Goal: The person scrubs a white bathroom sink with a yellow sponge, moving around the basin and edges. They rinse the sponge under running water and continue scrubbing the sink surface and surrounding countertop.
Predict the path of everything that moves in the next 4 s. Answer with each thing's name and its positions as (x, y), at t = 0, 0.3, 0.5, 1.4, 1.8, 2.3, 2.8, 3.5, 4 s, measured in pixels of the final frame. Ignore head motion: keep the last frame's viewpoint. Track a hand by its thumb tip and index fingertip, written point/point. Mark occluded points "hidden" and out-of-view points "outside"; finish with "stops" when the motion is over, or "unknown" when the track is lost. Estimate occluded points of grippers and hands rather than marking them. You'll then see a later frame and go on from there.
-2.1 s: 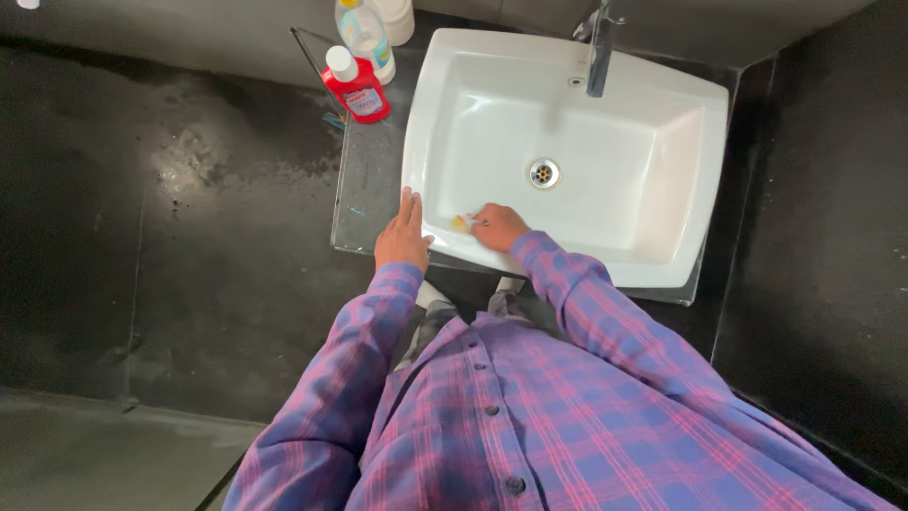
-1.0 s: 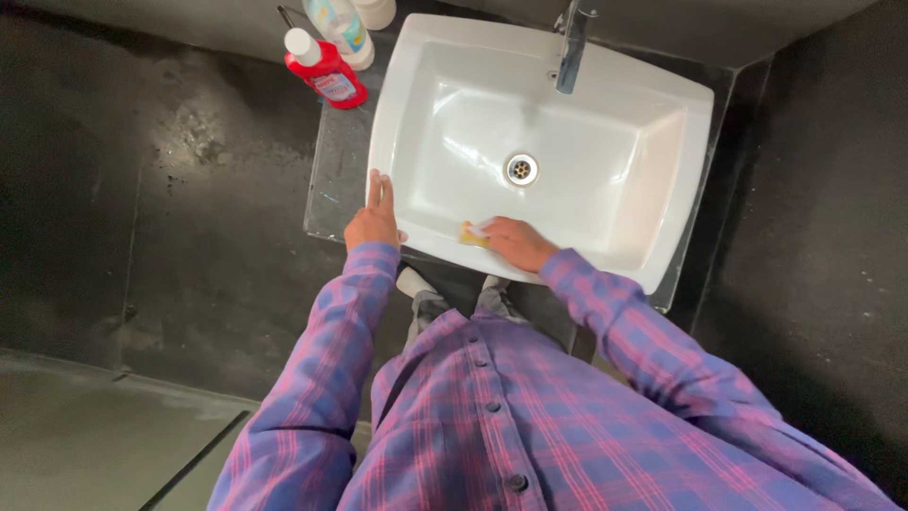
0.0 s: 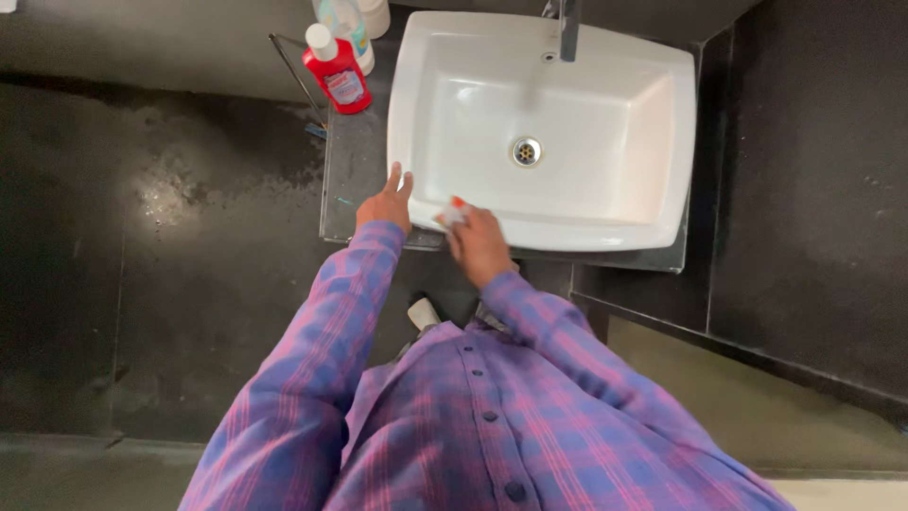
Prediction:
yellow sponge with orange and white top: (453, 214) (489, 229) (490, 226) (463, 235) (431, 220) (526, 248) (558, 252) (489, 233) (550, 235)
left hand: (396, 210)/(410, 171) (392, 220)/(414, 180) (398, 217)/(415, 182) (406, 270)/(403, 256) (416, 271)/(414, 256) (452, 269)/(452, 254) (445, 262)/(446, 248) (431, 237)/(440, 229) (443, 234)/(452, 227)
right hand: (451, 235)/(454, 231) (486, 252)/(487, 242) (494, 262)/(490, 241) (501, 259)/(476, 239) (469, 254)/(446, 229) (549, 267)/(539, 254) (554, 251)/(569, 248) (493, 236)/(485, 226) (573, 223)/(566, 220)

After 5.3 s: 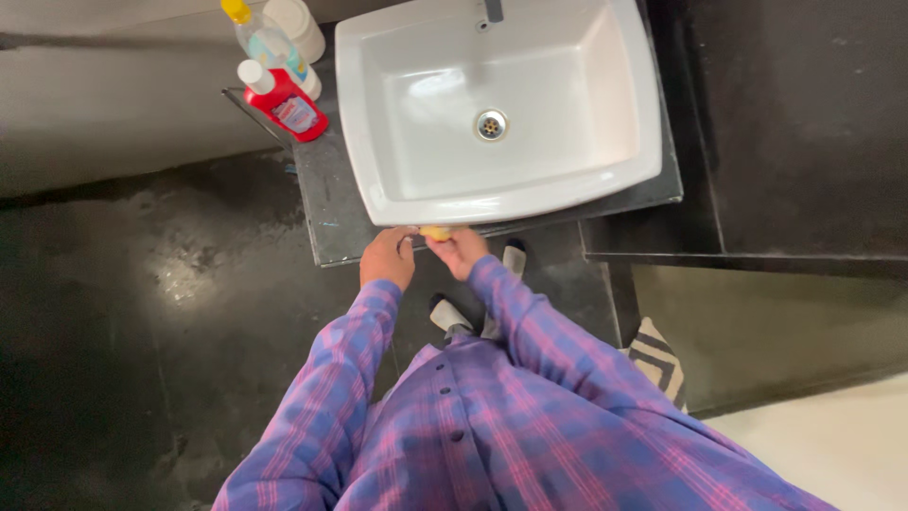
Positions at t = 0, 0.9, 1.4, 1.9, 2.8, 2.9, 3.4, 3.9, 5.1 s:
yellow sponge with orange and white top: (438, 231) (576, 216) (546, 221) (531, 194) (632, 163) (609, 181) (411, 222) (539, 184) (345, 137)
left hand: (407, 239)/(412, 229) (431, 231)/(440, 224) (418, 231)/(426, 224) (415, 234)/(423, 226) (392, 232)/(384, 206) (390, 231)/(384, 205) (370, 232)/(366, 208) (374, 230)/(360, 210) (390, 223)/(358, 203)
right hand: (448, 231)/(438, 221) (586, 207)/(580, 200) (556, 219)/(549, 216) (529, 199)/(528, 197) (630, 176)/(636, 168) (605, 187)/(613, 185) (414, 241)/(411, 231) (535, 200)/(537, 190) (373, 159)/(353, 148)

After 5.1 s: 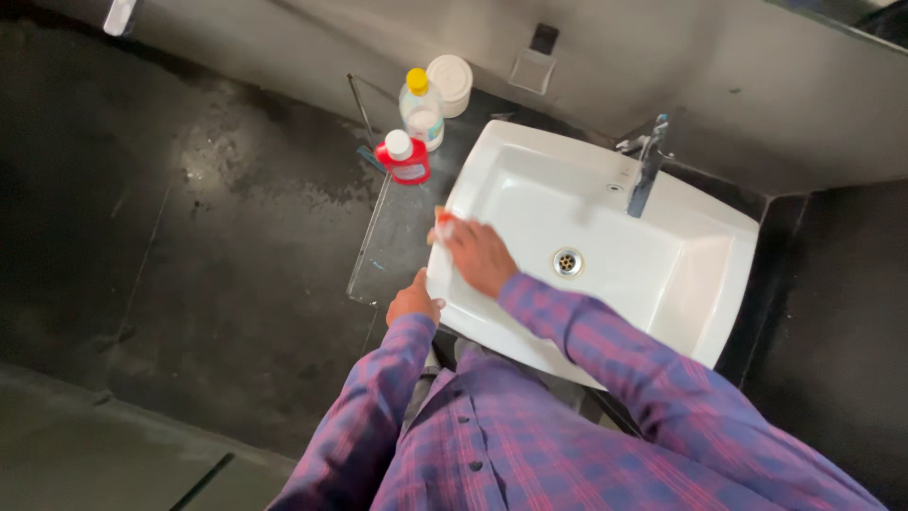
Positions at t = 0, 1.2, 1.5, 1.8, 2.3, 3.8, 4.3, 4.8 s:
yellow sponge with orange and white top: (444, 224) (477, 220) (467, 277) (485, 205) (479, 278) (610, 224) (506, 199) (662, 247)
left hand: (441, 305)/(420, 269) (440, 299)/(439, 229) (442, 304)/(440, 231) (443, 305)/(438, 234) (440, 309)/(439, 233) (432, 289)/(434, 226) (436, 289)/(439, 224) (441, 288)/(446, 224)
right hand: (459, 255)/(446, 237) (476, 231)/(481, 209) (466, 281)/(468, 264) (483, 215)/(488, 197) (491, 284)/(483, 281) (598, 243)/(606, 226) (506, 233)/(508, 204) (649, 275)/(659, 249)

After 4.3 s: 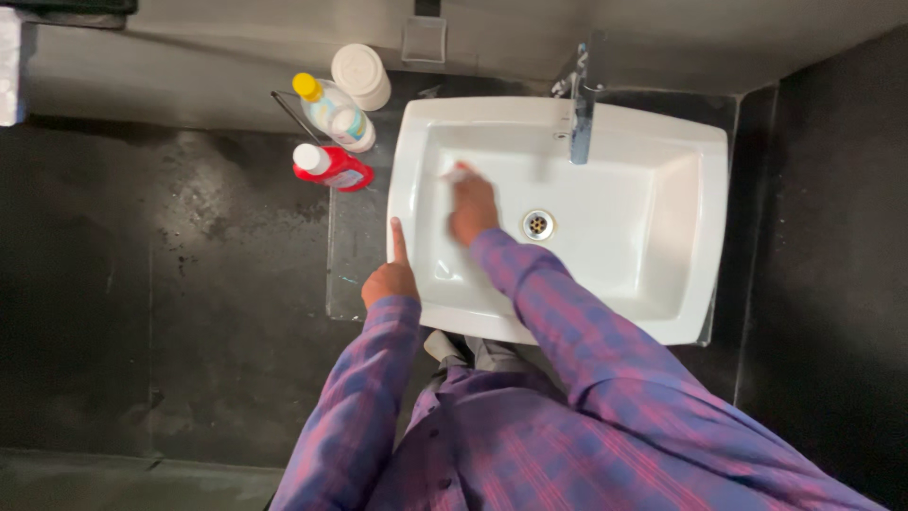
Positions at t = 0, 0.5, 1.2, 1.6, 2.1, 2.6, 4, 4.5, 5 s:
yellow sponge with orange and white top: (457, 173) (629, 187) (503, 272) (493, 260) (500, 263) (515, 192) (515, 189) (472, 280) (630, 301)
left hand: (400, 282)/(386, 217) (404, 281)/(393, 216) (402, 273)/(392, 211) (403, 272)/(394, 211) (406, 276)/(396, 212) (404, 276)/(395, 212) (405, 279)/(395, 213) (408, 278)/(400, 212) (422, 301)/(415, 243)
right hand: (465, 208)/(460, 178) (621, 218)/(626, 189) (507, 280)/(515, 278) (506, 272)/(499, 267) (504, 268)/(497, 261) (518, 210)/(516, 207) (530, 221)/(519, 202) (484, 288)/(482, 284) (623, 298)/(638, 302)

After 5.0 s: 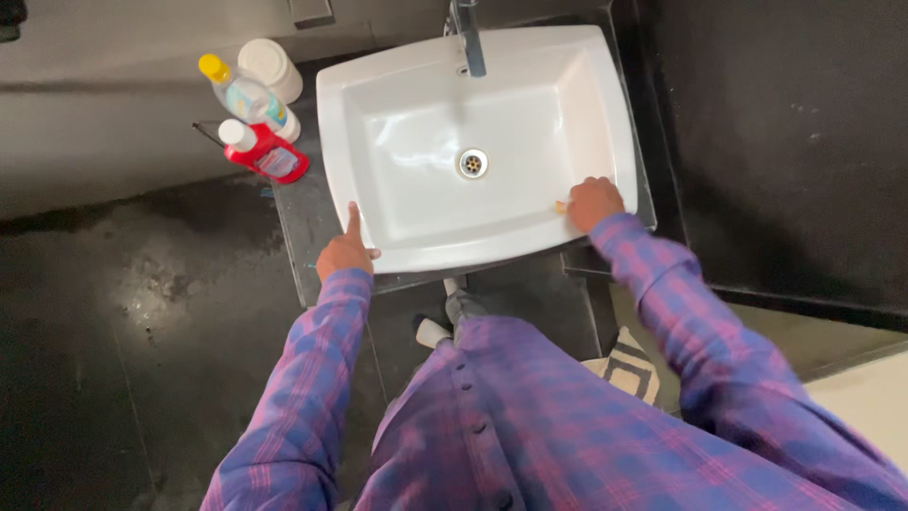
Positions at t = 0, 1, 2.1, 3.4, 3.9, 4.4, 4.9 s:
yellow sponge with orange and white top: (566, 207) (473, 264) (580, 230) (649, 160) (615, 219) (632, 151) (643, 106)
left hand: (373, 256)/(349, 203) (367, 285)/(374, 262) (429, 291)/(437, 278) (561, 275)/(563, 244) (569, 278)/(571, 238) (579, 279)/(581, 234) (586, 264)/(595, 223)
right hand: (558, 206)/(573, 206) (468, 275)/(472, 272) (573, 239)/(574, 236) (650, 177)/(647, 169) (622, 217)/(611, 211) (638, 176)/(629, 162) (653, 119)/(627, 115)

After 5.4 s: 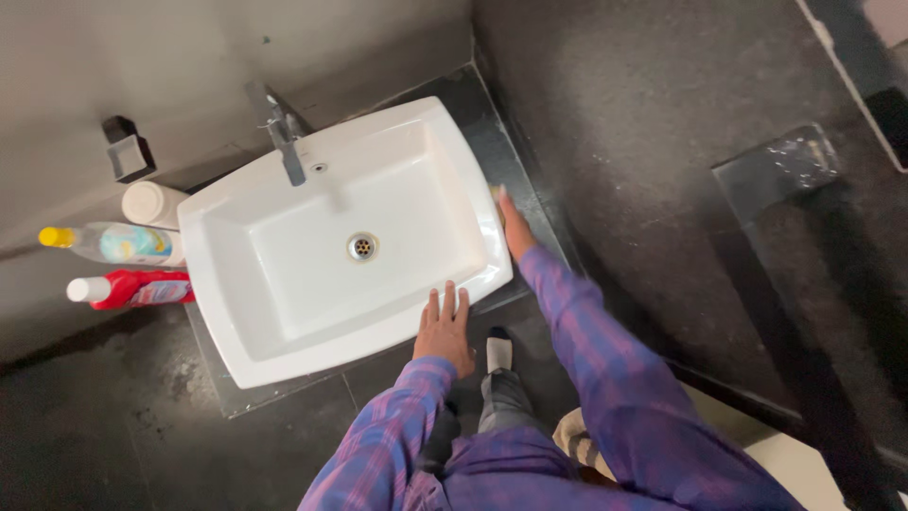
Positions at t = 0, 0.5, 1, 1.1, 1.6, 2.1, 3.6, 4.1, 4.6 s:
yellow sponge with orange and white top: (498, 196) (515, 237) (500, 211) (515, 245) (483, 238) (509, 285) (461, 215) (406, 113) (406, 147)
left hand: (470, 354)/(460, 289) (472, 354)/(466, 287) (470, 355)/(465, 286) (468, 354)/(464, 285) (464, 356)/(461, 292) (408, 371)/(404, 316) (352, 370)/(358, 325) (383, 337)/(389, 320) (391, 331)/(393, 321)
right hand: (504, 193)/(482, 196) (523, 244)/(511, 235) (509, 241)/(506, 217) (517, 265)/(513, 246) (486, 265)/(489, 237) (483, 305)/(510, 282) (461, 238)/(458, 224) (418, 133)/(410, 121) (410, 166)/(411, 156)

